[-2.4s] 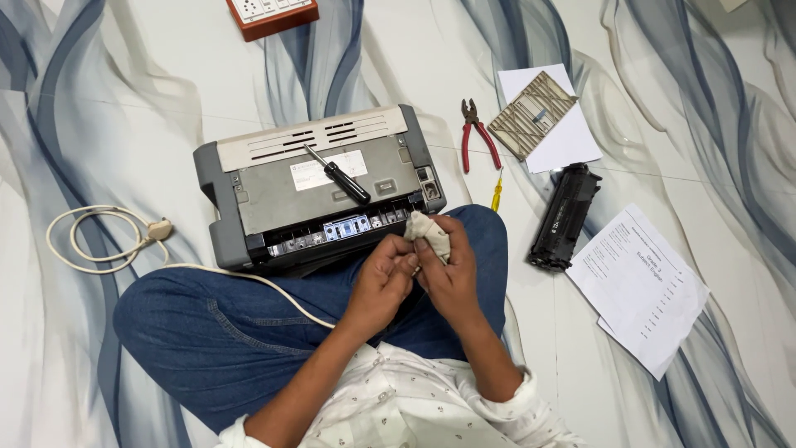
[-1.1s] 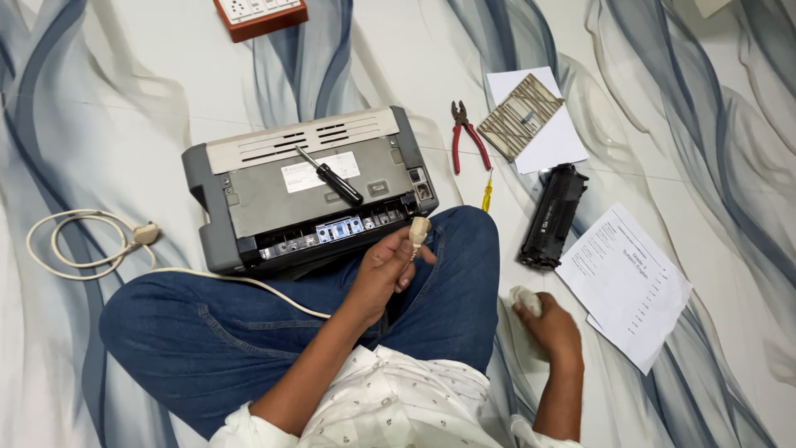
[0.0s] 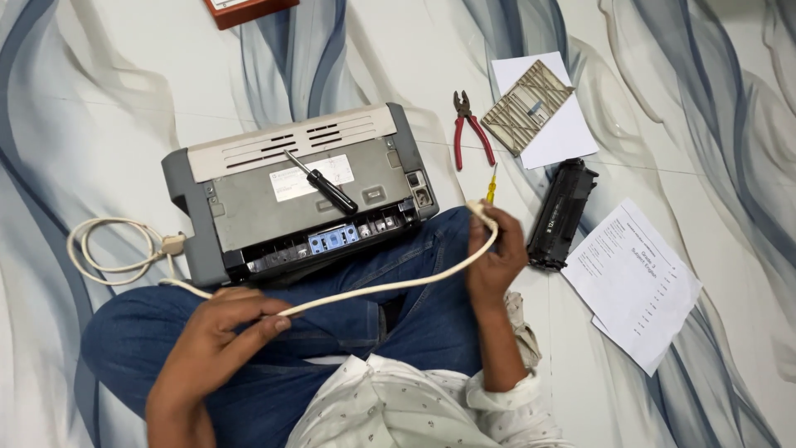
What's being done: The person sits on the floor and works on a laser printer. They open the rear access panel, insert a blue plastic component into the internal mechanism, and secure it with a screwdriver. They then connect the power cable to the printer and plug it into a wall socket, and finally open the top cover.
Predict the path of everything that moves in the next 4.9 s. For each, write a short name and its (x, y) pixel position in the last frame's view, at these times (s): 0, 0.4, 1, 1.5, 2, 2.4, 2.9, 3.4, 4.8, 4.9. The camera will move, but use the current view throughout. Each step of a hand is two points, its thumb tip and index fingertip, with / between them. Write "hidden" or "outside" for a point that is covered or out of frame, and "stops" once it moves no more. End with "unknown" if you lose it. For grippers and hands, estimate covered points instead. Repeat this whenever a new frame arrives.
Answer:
white power cable: (280, 314) (295, 315) (409, 339) (305, 284) (300, 279) (299, 280) (298, 280) (298, 282) (297, 242) (296, 240)
left hand: (284, 329)/(291, 318) (394, 335)/(402, 330) (403, 312)/(402, 310) (418, 266)/(416, 240) (413, 259)/(399, 260) (415, 260)/(400, 262) (414, 258)/(399, 262) (413, 254)/(399, 258) (435, 200)/(426, 191) (433, 200)/(427, 190)
right hand: (475, 219)/(485, 209) (489, 213)/(488, 201) (474, 218)/(479, 212) (488, 202)/(489, 190) (452, 191)/(453, 178) (444, 190)/(445, 180) (435, 188)/(435, 177) (431, 191)/(430, 177) (413, 234)/(433, 192) (413, 234)/(433, 192)

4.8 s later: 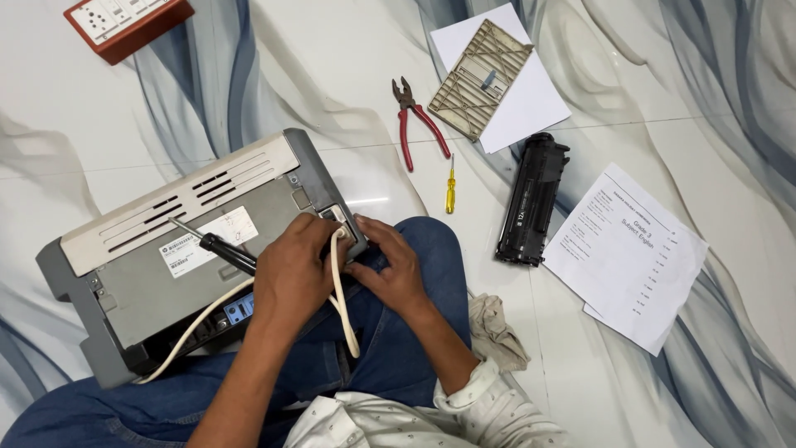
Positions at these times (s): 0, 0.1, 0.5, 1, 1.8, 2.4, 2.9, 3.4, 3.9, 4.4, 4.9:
grey and beige laser printer: (205, 258) (205, 258) (205, 258) (205, 258) (205, 258) (205, 258) (205, 258) (205, 258) (205, 258) (205, 258) (240, 242)
white power cable: (230, 294) (228, 291) (227, 287) (267, 335) (267, 335) (267, 335) (280, 331) (260, 292) (169, 277) (184, 300) (211, 219)
black-handled screwdriver: (219, 248) (219, 248) (219, 248) (219, 248) (219, 248) (219, 248) (219, 248) (219, 248) (219, 248) (222, 237) (392, 144)
left hand: (348, 242)/(339, 230) (347, 241)/(340, 229) (346, 240)/(334, 229) (373, 343)/(349, 351) (365, 357)/(355, 359) (367, 362)/(354, 363) (346, 431)/(332, 389) (226, 357)/(224, 345) outside (46, 342)/(67, 314) (98, 259)/(113, 258)
right hand: (346, 269)/(358, 222) (347, 268)/(357, 221) (344, 265)/(356, 221) (370, 202)/(372, 181) (359, 204)/(359, 183) (360, 209)/(361, 181) (393, 248)/(403, 211) (320, 206)/(312, 203) (349, 315)/(333, 286) (231, 253)/(242, 231) (371, 143)/(369, 145)

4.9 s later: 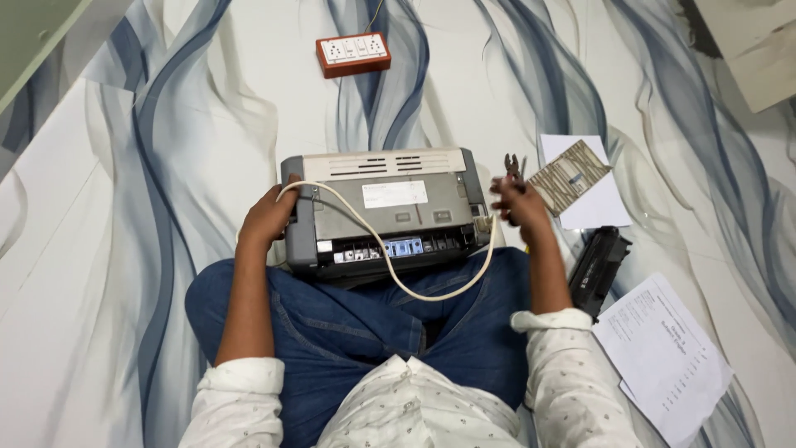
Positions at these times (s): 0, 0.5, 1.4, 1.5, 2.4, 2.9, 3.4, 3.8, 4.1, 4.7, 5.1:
grey and beige laser printer: (386, 212) (385, 216) (388, 163) (391, 169) (393, 160) (394, 155) (384, 158) (378, 150) (366, 140) (366, 172) (365, 181)
white power cable: (342, 200) (339, 199) (322, 162) (325, 171) (330, 172) (336, 173) (375, 199) (344, 166) (325, 128) (315, 127) (317, 114)
black-handled screwdriver: (517, 183) (494, 199) (503, 166) (505, 171) (507, 197) (496, 198) (487, 140) (486, 165) (428, 228) (352, 279) (404, 251)
left hand: (298, 182)/(284, 193) (307, 181)/(293, 183) (309, 124)/(282, 90) (317, 135)/(285, 95) (323, 158)/(299, 122) (331, 163)/(287, 124) (382, 185)/(344, 178) (347, 152)/(330, 145) (346, 111)/(332, 93) (370, 127)/(374, 115) (348, 92)/(353, 99)
right hand: (505, 176)/(496, 181) (480, 193)/(475, 199) (493, 157)/(489, 154) (490, 163)/(486, 157) (487, 193)/(481, 184) (485, 190)/(484, 184) (469, 137)/(464, 141) (472, 156)/(467, 160) (413, 219)/(415, 218) (330, 273)/(330, 252) (387, 244)/(385, 232)

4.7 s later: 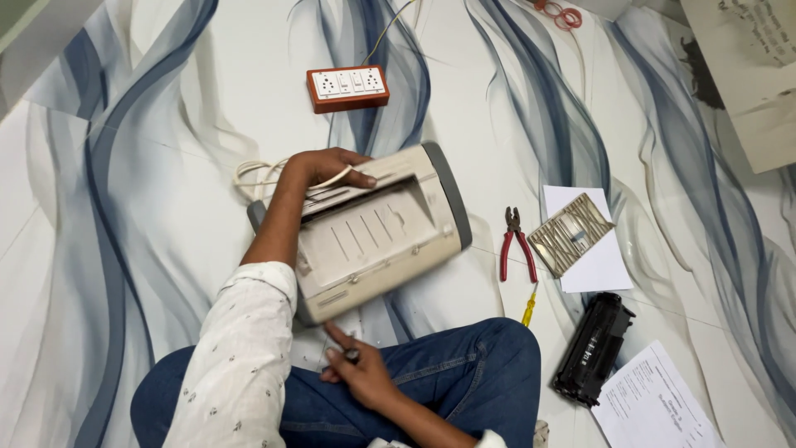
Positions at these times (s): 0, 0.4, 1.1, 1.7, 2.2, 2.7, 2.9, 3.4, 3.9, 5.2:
grey and beige laser printer: (367, 233) (367, 245) (374, 214) (384, 240) (381, 240) (383, 240) (377, 230) stops
white power cable: (311, 185) (314, 177) (246, 151) (300, 163) (300, 163) (300, 163) (300, 163) (302, 159) (303, 151) (385, 184)
black-handled screwdriver: (351, 356) (409, 324) (424, 228) (481, 243) (464, 243) (463, 241) (489, 237) (461, 226) (491, 225) (496, 253)
left hand: (372, 185)/(376, 167) (348, 151)/(354, 157) (250, 98)/(249, 66) (325, 244)/(266, 206) (318, 238)/(276, 223) (315, 231)/(277, 227) (271, 204)/(254, 193) (249, 194)/(233, 166) (245, 187)/(240, 158) (345, 237)/(362, 223)
right hand: (327, 352)/(327, 322) (390, 317)/(388, 302) (419, 237)/(424, 220) (448, 248)/(481, 228) (435, 253)/(481, 252) (436, 250)/(480, 247) (475, 237)/(483, 230) (455, 241)/(462, 220) (489, 224)/(493, 209) (461, 206)/(439, 202)

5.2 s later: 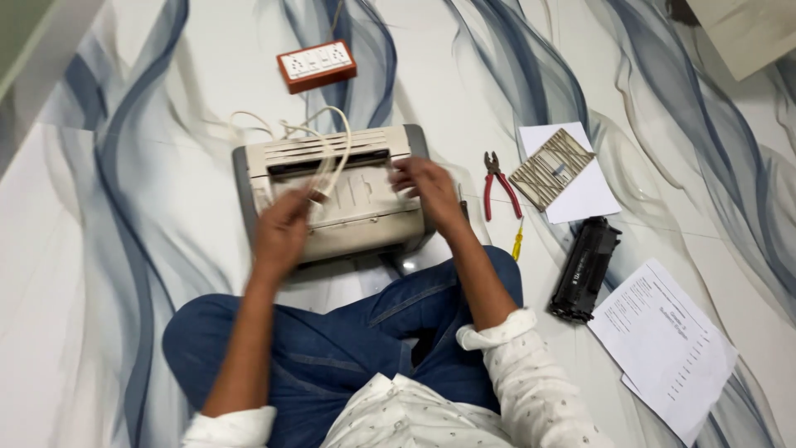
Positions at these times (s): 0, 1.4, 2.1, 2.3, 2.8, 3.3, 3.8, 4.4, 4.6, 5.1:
white power cable: (323, 143) (275, 167) (246, 106) (200, 116) (212, 123) (201, 54) (197, 56) (193, 97) (194, 94) (236, 104)
left hand: (307, 204)/(320, 189) (243, 188)/(238, 170) (174, 131)/(170, 115) (140, 144)/(154, 142) (137, 153)/(143, 144) (153, 143)/(157, 140) (255, 101)/(212, 60) (257, 114)/(250, 106) stops
right hand: (411, 162)/(394, 163) (330, 201)/(322, 186) (351, 86)/(349, 86) (311, 117)/(314, 108) (290, 149)/(295, 138) (235, 0)/outside outside (260, 118)/(242, 82) (253, 127)/(234, 95) (340, 23)/(346, 17)

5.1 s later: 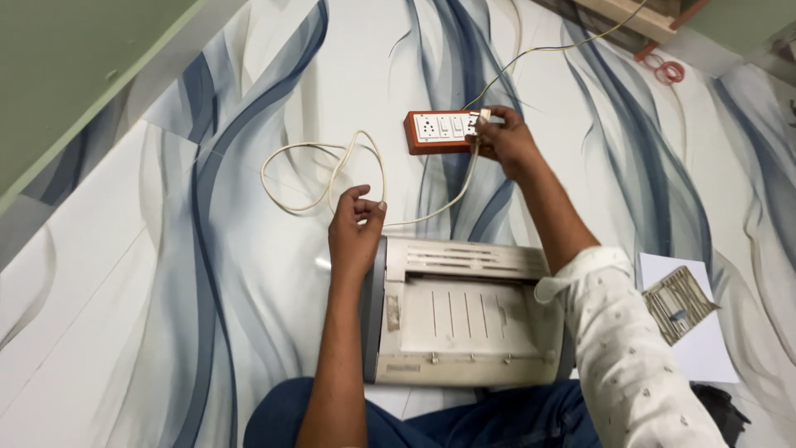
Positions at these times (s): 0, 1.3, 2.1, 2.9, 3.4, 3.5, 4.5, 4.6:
white power cable: (346, 168) (360, 208) (356, 204) stops
orange and white socket box: (445, 131) (445, 131) (445, 131) (445, 155) stops
left hand: (382, 204)/(369, 186) (373, 222)/(366, 216) (391, 218)/(388, 210) (425, 159)/(425, 149) (423, 167)/(413, 159) (425, 168)/(411, 154) (425, 170)/(412, 173) (426, 170)/(410, 169)
right hand: (478, 120)/(481, 112) (432, 155)/(442, 146) (425, 164)/(438, 153) (426, 158)/(432, 152) (428, 165)/(442, 165) (428, 169)/(442, 166) (428, 170)/(435, 170) (427, 170)/(435, 170)

